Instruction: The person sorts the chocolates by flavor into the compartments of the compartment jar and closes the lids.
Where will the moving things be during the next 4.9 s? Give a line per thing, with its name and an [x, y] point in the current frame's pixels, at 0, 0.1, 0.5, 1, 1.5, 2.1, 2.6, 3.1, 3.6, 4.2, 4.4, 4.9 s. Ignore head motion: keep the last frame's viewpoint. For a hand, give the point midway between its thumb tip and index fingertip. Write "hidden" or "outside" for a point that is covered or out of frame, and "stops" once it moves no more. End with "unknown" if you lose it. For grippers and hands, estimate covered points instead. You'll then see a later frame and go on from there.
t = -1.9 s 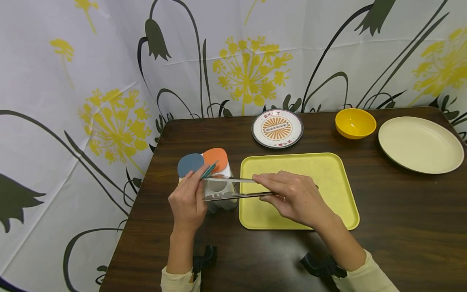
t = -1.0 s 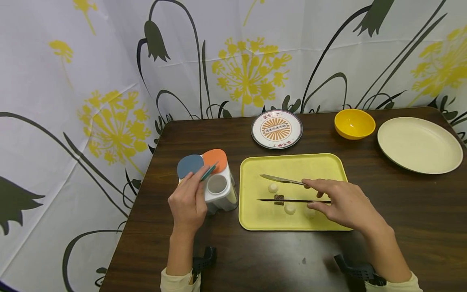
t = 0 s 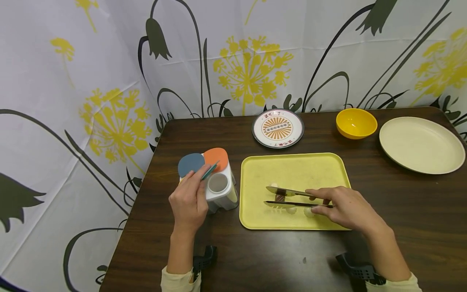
metal tongs: [310, 200] [310, 200] [312, 198] [313, 196] [308, 186] [265, 184] [253, 184] [254, 185] [271, 183] [335, 179] [351, 183] [385, 196]
square brown chocolate: [280, 198] [280, 198] [280, 196] [280, 193] [269, 181] [227, 185] [216, 186] hidden hidden hidden hidden hidden
right hand: [298, 200] [298, 200] [299, 199] [301, 197] [297, 189] [260, 186] [248, 186] [249, 187] [265, 184] [322, 180] [338, 184] [374, 191]

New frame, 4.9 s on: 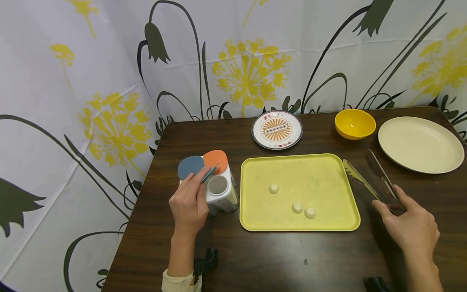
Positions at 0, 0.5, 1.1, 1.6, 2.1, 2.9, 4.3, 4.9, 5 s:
metal tongs: [385, 196] [394, 202] stops
right hand: [374, 191] [383, 195] [384, 196] [382, 196] [389, 191] [284, 180] [209, 188] [211, 192] [211, 193]

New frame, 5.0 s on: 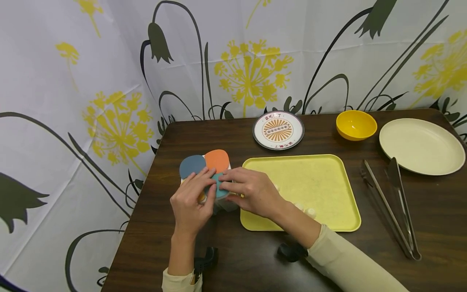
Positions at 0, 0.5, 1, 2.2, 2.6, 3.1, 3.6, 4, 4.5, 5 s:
left hand: [207, 181] [207, 182] [206, 183] [215, 189] [214, 188] [215, 189] [205, 194] [206, 192] [210, 190] [210, 188]
right hand: [212, 192] [213, 191] [213, 193] [220, 174] [217, 171] [218, 173] [218, 179] [215, 189] stops

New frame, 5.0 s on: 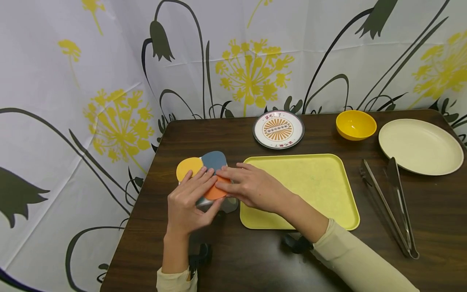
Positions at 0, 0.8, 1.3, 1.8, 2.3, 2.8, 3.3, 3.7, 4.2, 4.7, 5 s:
metal tongs: [395, 203] [395, 203] [395, 203] [395, 203] [395, 203] [395, 203] [395, 201] [394, 200] [402, 197] [370, 202] [355, 211]
left hand: [211, 186] [210, 185] [205, 181] stops
right hand: [214, 190] [214, 187] [214, 180] [225, 180] [272, 176] [354, 177] [378, 189] [375, 195] [387, 188] [350, 199] [335, 210]

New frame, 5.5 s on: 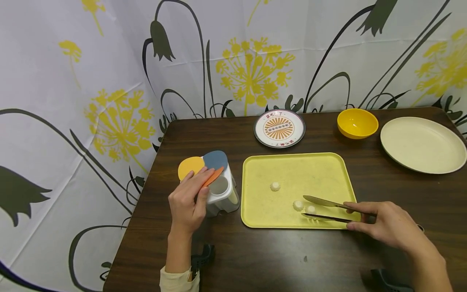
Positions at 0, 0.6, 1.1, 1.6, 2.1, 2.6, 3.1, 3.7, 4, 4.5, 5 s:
metal tongs: [352, 216] [352, 213] [354, 202] [321, 188] [268, 187] [255, 186] [257, 188] [298, 176] [304, 184] stops
round white chocolate: [311, 210] [311, 208] [310, 196] [276, 181] [229, 186] [220, 187] hidden hidden hidden hidden hidden
right hand: [333, 214] [332, 212] [336, 203] [307, 190] [258, 186] [246, 187] [250, 187] [283, 176] [289, 183] stops

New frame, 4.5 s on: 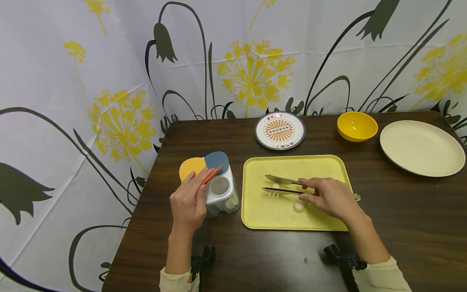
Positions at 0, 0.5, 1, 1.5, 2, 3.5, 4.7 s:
metal tongs: [304, 188] [305, 187] [307, 182] [302, 177] [274, 182] [258, 187] [334, 210]
round white chocolate: [275, 187] [276, 185] [275, 177] [262, 172] [235, 183] hidden hidden
right hand: [289, 189] [290, 188] [292, 182] [287, 180] [261, 184] [248, 187] [315, 208]

